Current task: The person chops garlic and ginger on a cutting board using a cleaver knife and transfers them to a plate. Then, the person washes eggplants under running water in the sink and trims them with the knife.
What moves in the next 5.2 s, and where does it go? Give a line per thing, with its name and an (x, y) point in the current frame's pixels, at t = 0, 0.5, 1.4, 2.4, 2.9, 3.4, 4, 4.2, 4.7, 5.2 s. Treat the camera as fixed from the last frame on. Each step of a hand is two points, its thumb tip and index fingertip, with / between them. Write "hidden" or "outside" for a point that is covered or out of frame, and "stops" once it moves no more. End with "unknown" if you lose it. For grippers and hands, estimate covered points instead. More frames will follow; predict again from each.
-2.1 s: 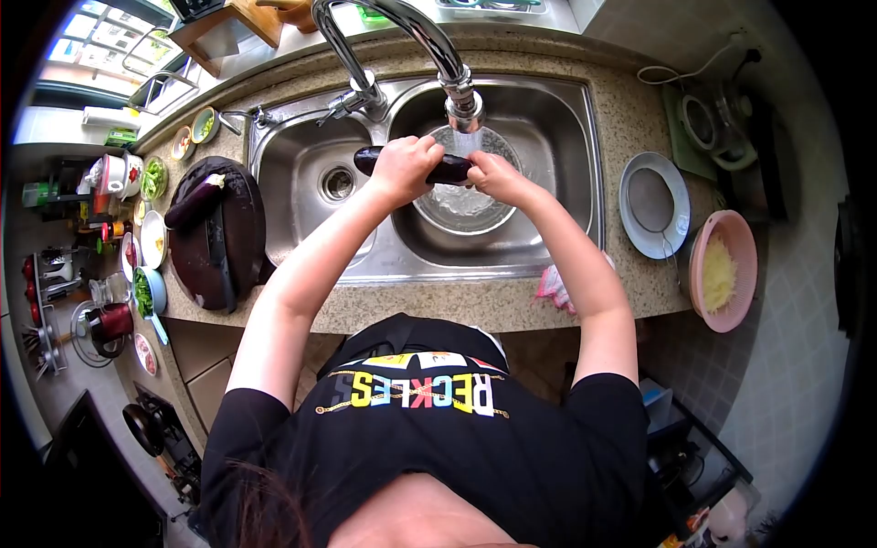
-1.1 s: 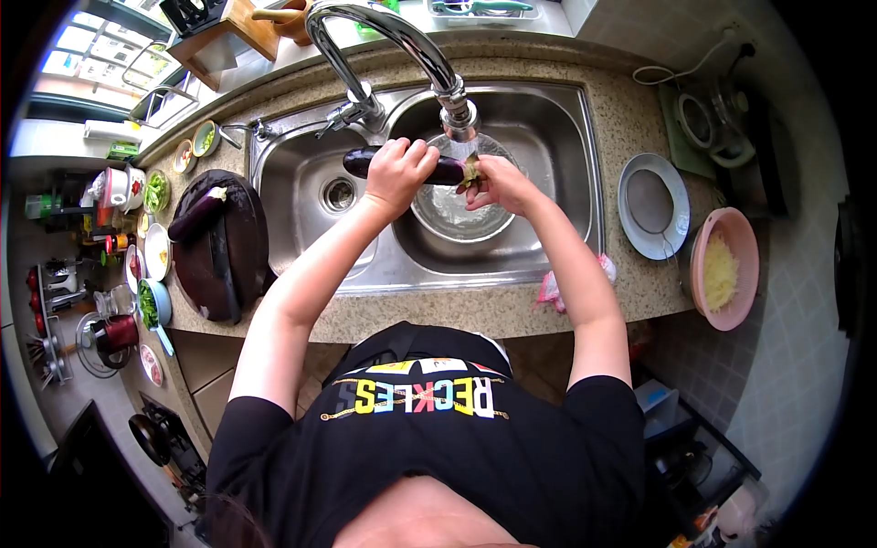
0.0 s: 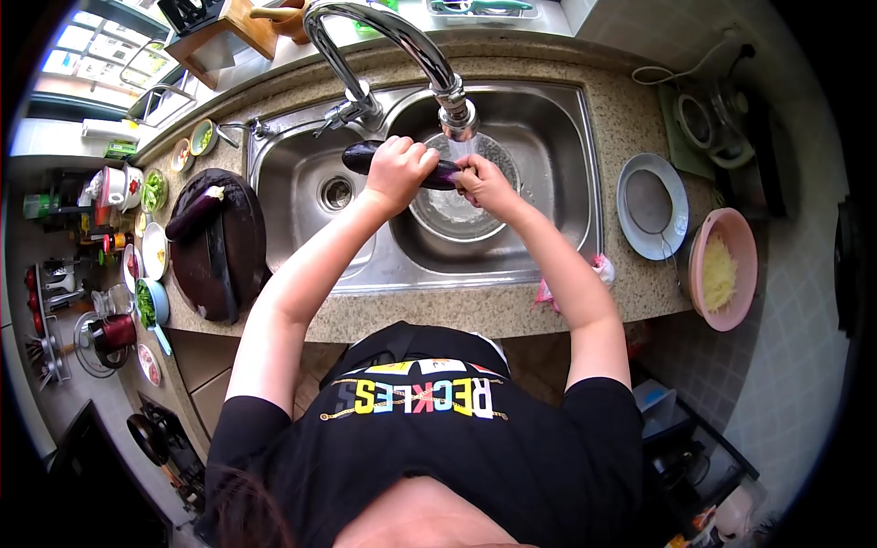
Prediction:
purple eggplant: (401, 166) (405, 163) (413, 169) (417, 182) (445, 190) (409, 220) (400, 232) (398, 234) (394, 229) (390, 230)
left hand: (427, 165)/(427, 162) (427, 167)/(433, 155) (432, 188)/(448, 151) (435, 192)/(445, 161) (453, 207)/(447, 172) (421, 173)/(437, 197) (418, 186)/(433, 212) (419, 192)/(434, 215) (409, 185)/(434, 211) (396, 186)/(418, 204)
right hand: (454, 175)/(452, 169) (459, 168)/(451, 174) (467, 162)/(464, 172) (480, 149)/(470, 179) (470, 173)/(456, 187) (447, 155)/(440, 157) (439, 189)/(435, 189) (438, 196)/(430, 188) (453, 182)/(441, 177) (443, 159)/(443, 157)

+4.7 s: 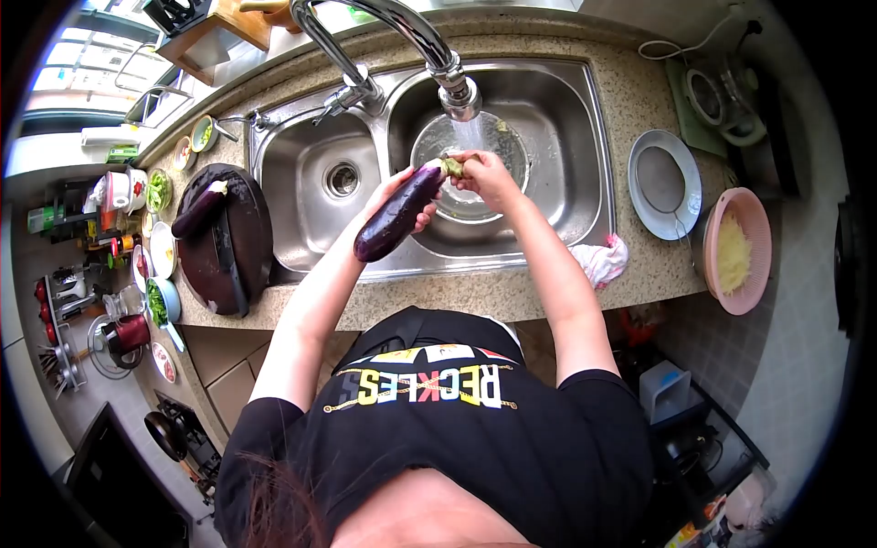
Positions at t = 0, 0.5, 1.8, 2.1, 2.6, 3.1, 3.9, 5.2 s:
purple eggplant: (399, 214) (395, 214) (465, 160) (443, 135) (401, 177) (342, 241) (313, 266) (395, 232)
black cleaver knife: (227, 252) (227, 252) (227, 252) (227, 252) (227, 252) (227, 252) (227, 254) (408, 202)
left hand: (413, 168)/(439, 194) (400, 170)/(423, 187) (464, 106)/(473, 107) (453, 120)/(447, 118) (409, 175)/(405, 160) (342, 234)/(347, 221) (307, 263)/(323, 264) (406, 255)/(399, 220)
right hand: (458, 164)/(446, 159) (447, 140)/(448, 138) (477, 179)/(451, 175) (463, 148)/(449, 157) (468, 102)/(456, 95) (488, 120)/(487, 110) (224, 292)/(234, 279) (461, 248)/(442, 221)

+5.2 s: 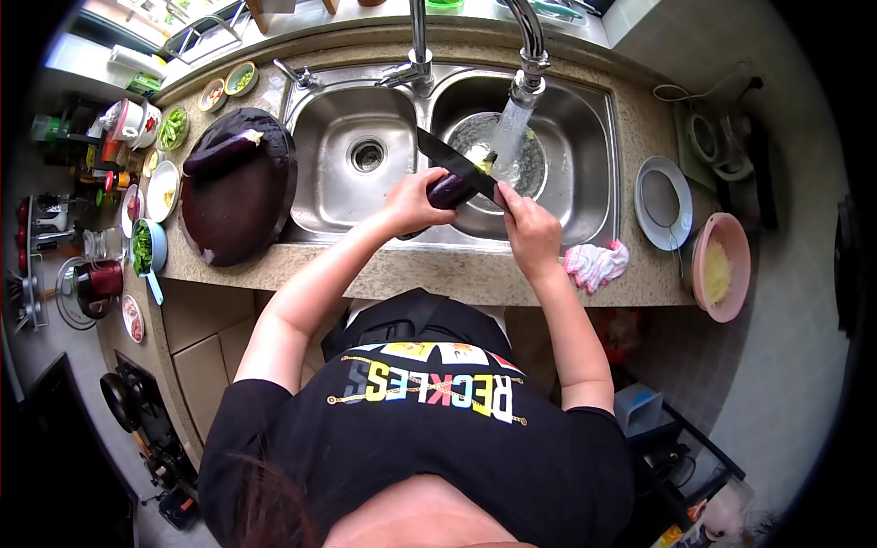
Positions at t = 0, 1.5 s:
purple eggplant: (444, 193) (510, 150)
black cleaver knife: (463, 167) (555, 191)
left hand: (452, 215)/(448, 184) (533, 151)/(514, 136)
right hand: (508, 214)/(502, 183) (556, 226)/(558, 218)

